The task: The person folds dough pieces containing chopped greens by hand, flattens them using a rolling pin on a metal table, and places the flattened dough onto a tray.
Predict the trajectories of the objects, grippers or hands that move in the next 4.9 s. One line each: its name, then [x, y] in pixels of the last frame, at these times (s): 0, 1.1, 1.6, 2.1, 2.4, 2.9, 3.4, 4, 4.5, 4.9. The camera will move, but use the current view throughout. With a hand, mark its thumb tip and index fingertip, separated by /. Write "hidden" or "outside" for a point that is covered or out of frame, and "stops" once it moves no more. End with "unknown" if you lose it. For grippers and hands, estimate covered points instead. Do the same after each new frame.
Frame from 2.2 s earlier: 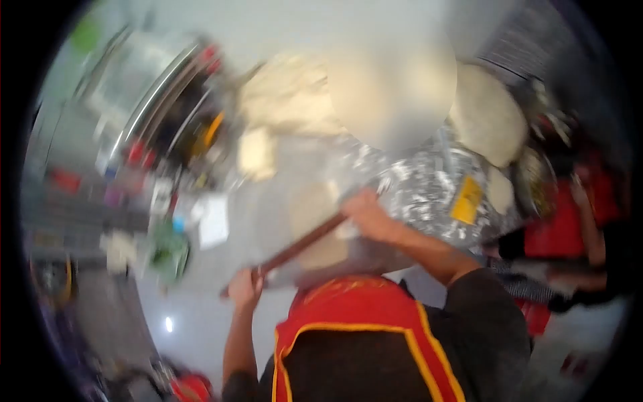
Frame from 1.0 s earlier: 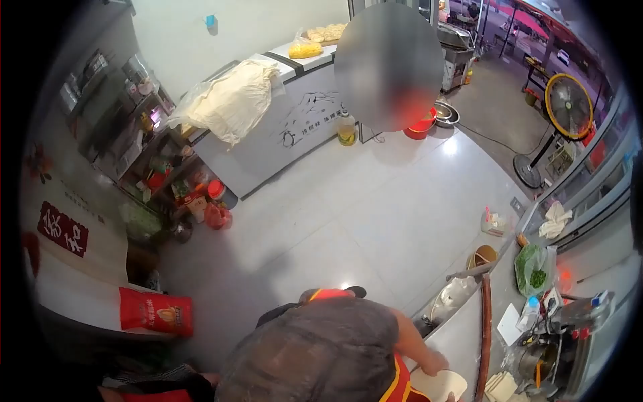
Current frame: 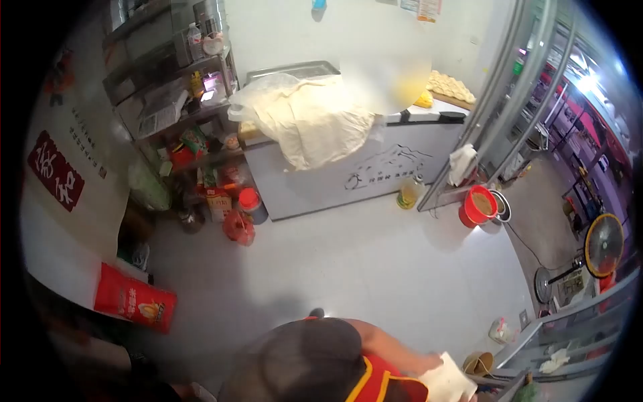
flat rectangular dough sheet: [447, 381] [311, 76] [311, 76] hidden hidden hidden hidden hidden hidden hidden
left hand: [433, 344]/[430, 342] [292, 64]/[287, 64] [350, 80]/[354, 79] [430, 281]/[436, 286] [470, 336]/[474, 339] [400, 284]/[403, 284] [380, 318]/[382, 318] outside outside outside
right hand: [465, 378]/[467, 377] [335, 56]/[336, 56] [440, 136]/[445, 138] [415, 359]/[422, 364] [421, 377]/[424, 382] [280, 311]/[278, 314] [255, 338]/[251, 336] outside outside unknown

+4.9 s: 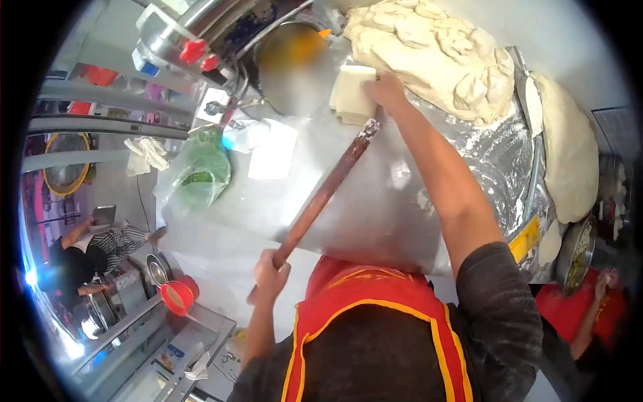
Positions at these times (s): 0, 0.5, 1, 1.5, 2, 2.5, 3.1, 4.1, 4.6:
long wooden rolling pin: [318, 203] [277, 142] [337, 143] [381, 217] [407, 222] [416, 175] [412, 204] [392, 240] [398, 201]
rectangular dough piece: [356, 88] [363, 93] [405, 193] [405, 193] [405, 193] [405, 193] [405, 193] [382, 186] [402, 199]
left hand: [284, 262]/[277, 255] [247, 239]/[241, 236] [281, 219]/[278, 209] [342, 232]/[340, 223] [378, 223]/[383, 208] [390, 125]/[385, 97] [369, 181]/[361, 153] [347, 253]/[346, 245] [357, 186]/[353, 158]
right hand: [367, 84]/[378, 78] [353, 91]/[368, 86] [461, 194]/[471, 188] [437, 224]/[461, 212] [462, 250]/[472, 232] [490, 169]/[502, 157] [470, 221]/[482, 206] [379, 180]/[383, 169] [458, 215]/[469, 199]

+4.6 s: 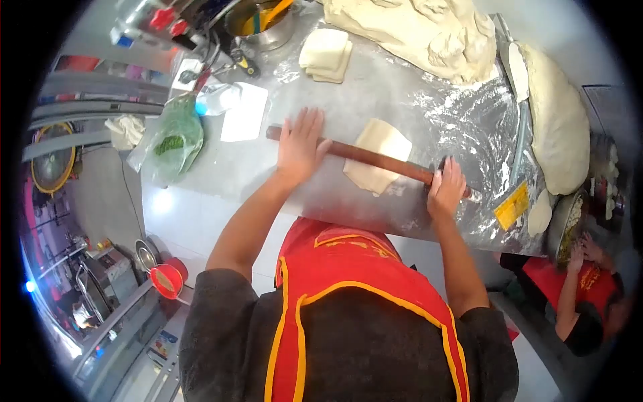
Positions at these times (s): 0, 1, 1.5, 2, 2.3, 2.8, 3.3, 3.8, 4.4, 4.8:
long wooden rolling pin: [374, 159] [357, 183] [359, 173] [352, 190] [361, 182] [402, 140] [376, 173] [349, 192] [394, 138] [387, 168]
rectangular dough piece: [378, 156] [378, 156] [378, 156] [358, 152] [390, 166] [390, 166] [390, 165] [372, 154] [391, 162] [391, 162]
left hand: [327, 140]/[322, 111] [307, 151]/[298, 123] [306, 158]/[309, 134] [294, 194]/[299, 180] [299, 181]/[306, 167] [379, 92]/[379, 64] [320, 160]/[329, 146] [301, 190]/[307, 176] [366, 95]/[360, 66] [336, 149]/[332, 120]
right hand: [438, 172]/[450, 156] [414, 204]/[430, 186] [416, 182]/[432, 163] [344, 126]/[345, 114] [426, 187]/[434, 184] [463, 155]/[479, 144] [402, 155]/[412, 145] [380, 152]/[388, 154] [462, 143]/[476, 133] [434, 195]/[451, 180]

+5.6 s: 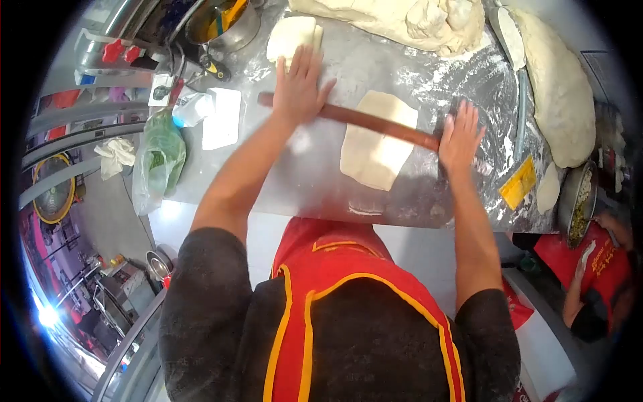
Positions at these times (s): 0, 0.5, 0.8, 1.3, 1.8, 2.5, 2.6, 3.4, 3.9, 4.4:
long wooden rolling pin: [372, 123] [374, 138] [365, 117] [488, 138] [480, 157] [505, 170] [492, 166] [383, 154] [381, 155] [367, 201]
rectangular dough piece: [378, 141] [378, 141] [368, 147] [356, 147] [339, 199] [420, 151] [386, 158] [380, 155] stops
left hand: [328, 82]/[316, 53] [319, 113]/[307, 88] [356, 167]/[335, 146] [327, 144]/[322, 135] [377, 187]/[368, 177] [401, 168]/[394, 159] [369, 174]/[362, 170] [313, 127]/[306, 100] [316, 139]/[307, 113] [309, 195]/[298, 169]
right hand: [448, 119]/[464, 103] [425, 162]/[431, 143] [428, 179]/[439, 168] [479, 223]/[480, 223] [471, 237]/[471, 236] [480, 242]/[480, 242] [478, 239]/[480, 237] [435, 154]/[452, 135] [430, 165]/[445, 146] [419, 220]/[433, 202]

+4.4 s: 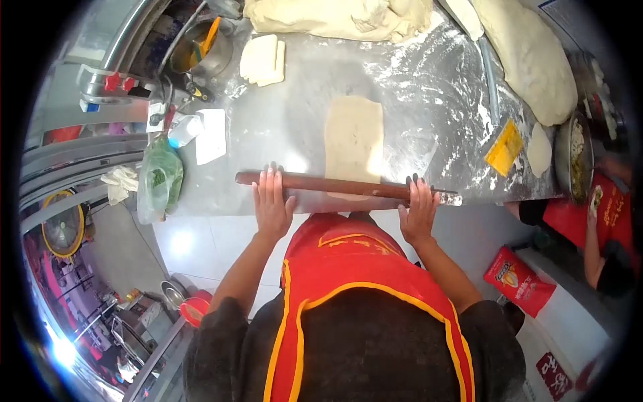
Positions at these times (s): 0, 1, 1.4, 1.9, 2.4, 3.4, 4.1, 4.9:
long wooden rolling pin: [348, 187] [352, 127] [346, 170] [347, 192] [316, 160] [292, 107] [320, 138] [327, 106]
rectangular dough piece: [354, 147] [354, 147] [354, 147] [354, 147] [354, 147] [399, 105] [356, 120] [356, 120]
left hand: [293, 190]/[279, 166] [297, 132]/[283, 109] [297, 174]/[283, 150] [298, 201]/[282, 178] [263, 209]/[254, 205] [244, 208]/[237, 203] [261, 182]/[252, 175] [273, 111]/[253, 91]
right hand: [404, 199]/[414, 177] [410, 142]/[420, 123] [407, 177]/[413, 157] [408, 201]/[419, 181] [404, 131]/[418, 106] [372, 114]/[377, 88] [392, 124]/[406, 102] [394, 79]/[400, 58]

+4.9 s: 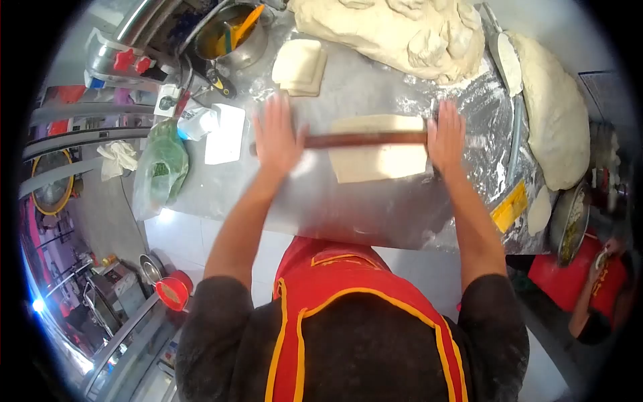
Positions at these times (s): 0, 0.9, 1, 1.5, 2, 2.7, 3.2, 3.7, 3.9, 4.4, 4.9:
long wooden rolling pin: [360, 139] [349, 233] [346, 235] [361, 244] [284, 220] [283, 230] [345, 249] [295, 190] [268, 159] [247, 178] [247, 178]
rectangular dough piece: [378, 149] [348, 152] [321, 158] [352, 166] [352, 166] [352, 166] [352, 166] [356, 159] [356, 161] [377, 156] [296, 306]
left hand: [302, 129]/[285, 102] [292, 254]/[289, 242] [290, 254]/[287, 244] [314, 292]/[309, 285] [273, 281]/[264, 284] [272, 281]/[263, 282] [327, 295]/[317, 298] [272, 241]/[264, 239] [252, 200]/[240, 193] [333, 166]/[328, 157] [288, 351]/[280, 345]
right hand: [431, 124]/[443, 105] [361, 155]/[372, 143] [344, 165]/[354, 153] [404, 215]/[402, 196] [284, 163]/[266, 141] [296, 164]/[282, 140] [367, 197]/[355, 176] [408, 192]/[416, 172] [399, 191]/[409, 181] [391, 183]/[393, 169] [298, 322]/[292, 315]

